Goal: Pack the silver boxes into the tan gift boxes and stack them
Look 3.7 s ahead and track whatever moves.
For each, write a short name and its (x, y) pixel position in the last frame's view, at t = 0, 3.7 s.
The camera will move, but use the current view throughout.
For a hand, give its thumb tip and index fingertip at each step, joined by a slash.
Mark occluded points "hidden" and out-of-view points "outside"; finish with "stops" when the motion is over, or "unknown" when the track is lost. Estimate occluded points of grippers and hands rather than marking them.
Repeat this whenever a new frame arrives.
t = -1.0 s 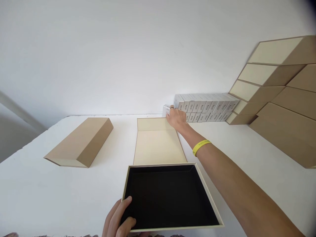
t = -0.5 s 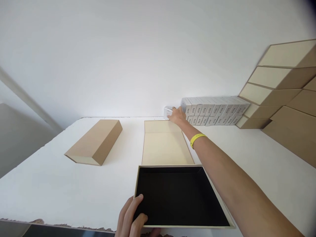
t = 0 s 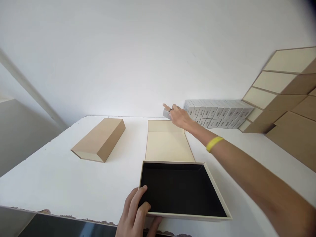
left hand: (149, 209)/(150, 209) (141, 182)/(148, 170)
right hand: (170, 116)/(166, 107) (237, 183)/(229, 156)

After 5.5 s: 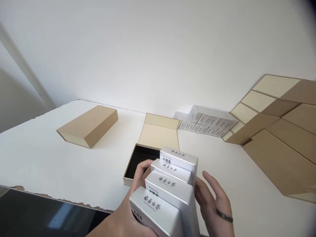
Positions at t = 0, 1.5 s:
stack of four silver boxes: (167, 194) (175, 174)
left hand: (154, 186)/(155, 165) (177, 206)/(180, 157)
right hand: (198, 184)/(194, 169) (175, 205)/(180, 148)

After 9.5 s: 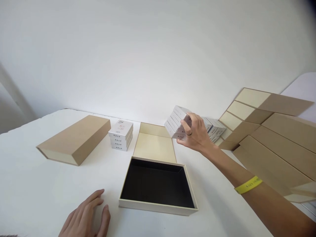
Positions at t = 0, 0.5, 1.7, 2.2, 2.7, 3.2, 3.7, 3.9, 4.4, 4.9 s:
small silver box: (181, 126) (138, 137) (89, 150) (90, 156) (98, 150) (99, 153) (91, 158) (89, 157) (210, 177) (158, 176)
small silver box: (178, 123) (133, 134) (88, 158) (88, 171) (99, 161) (100, 165) (92, 170) (93, 168) (226, 204) (252, 208)
small silver box: (175, 120) (132, 129) (93, 161) (96, 175) stops
small silver box: (172, 118) (129, 126) (95, 166) (94, 182) stops
left hand: (106, 206)/(103, 200) (130, 217)/(123, 184) unknown
right hand: (178, 133)/(180, 123) (143, 148)/(133, 141) (94, 170)/(71, 164) unknown

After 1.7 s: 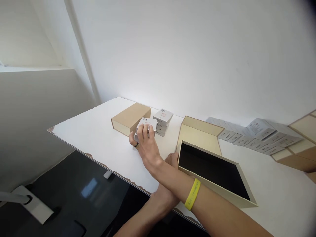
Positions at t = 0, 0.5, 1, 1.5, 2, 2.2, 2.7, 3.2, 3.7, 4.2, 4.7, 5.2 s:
small silver box: (147, 126) (149, 129) (150, 128) (151, 130) (147, 132) (147, 131) (279, 173) (199, 163) (193, 162) hidden hidden hidden
small silver box: (146, 131) (148, 139) (150, 137) (151, 139) (147, 141) (149, 139) (301, 207) outside (206, 152) (197, 163) (191, 166) (191, 166)
small silver box: (145, 136) (148, 146) stops
small silver box: (144, 140) (143, 151) stops
right hand: (143, 143)/(131, 134) (95, 228)/(74, 223) (120, 229)/(119, 220) (131, 233)/(147, 228) outside outside (287, 195)/(294, 172) outside (206, 169)/(195, 142) (206, 184)/(199, 147) (191, 179)/(191, 151) (191, 179)/(191, 152)

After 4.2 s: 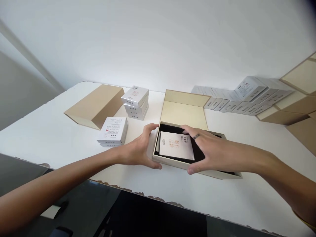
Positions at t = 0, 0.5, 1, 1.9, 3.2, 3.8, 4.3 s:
small silver box: (176, 146) (169, 150) (170, 150) (181, 159) stops
small silver box: (113, 130) (113, 130) (113, 130) (219, 144) (211, 159) (211, 159) (202, 157)
small silver box: (113, 143) (113, 143) (113, 143) (113, 143) (127, 115) hidden hidden
left hand: (161, 169)/(158, 123) (162, 169)/(160, 132) (128, 142)/(108, 127) (227, 161)/(220, 135) (132, 137)/(117, 120) (192, 190)/(196, 152) (178, 179)/(189, 151)
right hand: (186, 169)/(181, 125) (169, 168)/(173, 131) (169, 166)/(173, 132) unknown

